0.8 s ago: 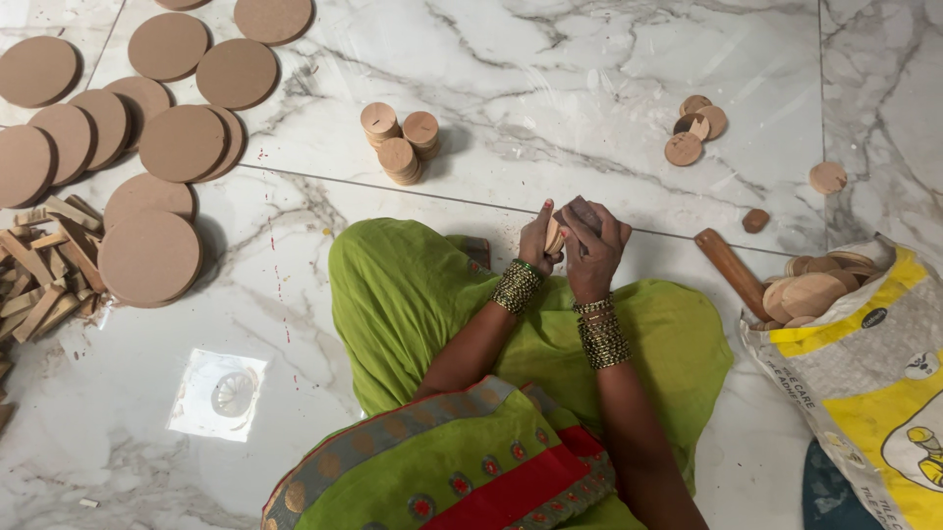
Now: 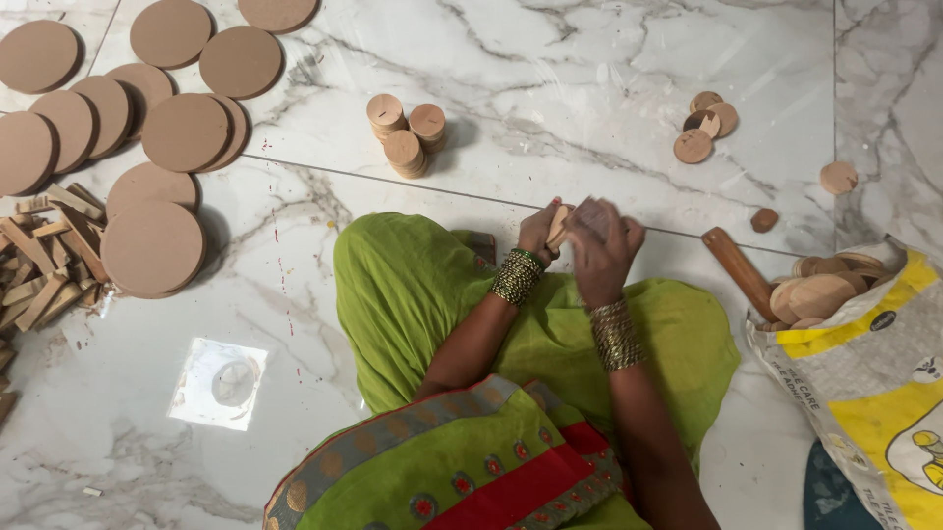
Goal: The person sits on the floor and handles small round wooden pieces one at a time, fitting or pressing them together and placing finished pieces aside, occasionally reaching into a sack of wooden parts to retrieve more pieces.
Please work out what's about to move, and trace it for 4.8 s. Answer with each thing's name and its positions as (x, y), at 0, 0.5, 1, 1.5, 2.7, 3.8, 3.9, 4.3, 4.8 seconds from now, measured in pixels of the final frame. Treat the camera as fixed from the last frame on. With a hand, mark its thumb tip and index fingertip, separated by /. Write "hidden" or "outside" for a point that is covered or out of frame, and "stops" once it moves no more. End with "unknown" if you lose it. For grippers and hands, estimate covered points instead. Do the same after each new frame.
small wooden disc: (557, 225) (555, 225) (555, 222) (557, 225) hidden (426, 116) stops
piece of sandpaper: (589, 215) (577, 226) (578, 229) (592, 219) (633, 218) (683, 237) (679, 235) (683, 229) (709, 227)
small wooden disc: (693, 146) (693, 146) (693, 146) (693, 146) (693, 146) hidden hidden hidden (640, 196)
small wooden disc: (707, 103) (707, 103) (707, 103) (707, 103) (707, 103) (714, 107) (709, 114) (671, 156) (671, 156)
small wooden disc: (723, 119) (723, 119) (723, 119) (723, 119) (723, 119) hidden hidden (677, 194) (680, 189)
left hand: (555, 194)/(572, 207) (557, 193)/(572, 208) (552, 193)/(569, 206) (555, 194)/(568, 211) (458, 128)/(420, 84) (711, 167)/(736, 125) (701, 168)/(730, 133) (671, 221)/(687, 175) (665, 195)/(650, 172)
right hand: (572, 234)/(568, 223) (571, 240)/(562, 232) (566, 247)/(563, 234) (585, 231)/(592, 217) (645, 218)/(638, 210) (717, 233)/(690, 225) (712, 230)/(687, 224) (717, 226)/(696, 220) (742, 220)/(732, 199)

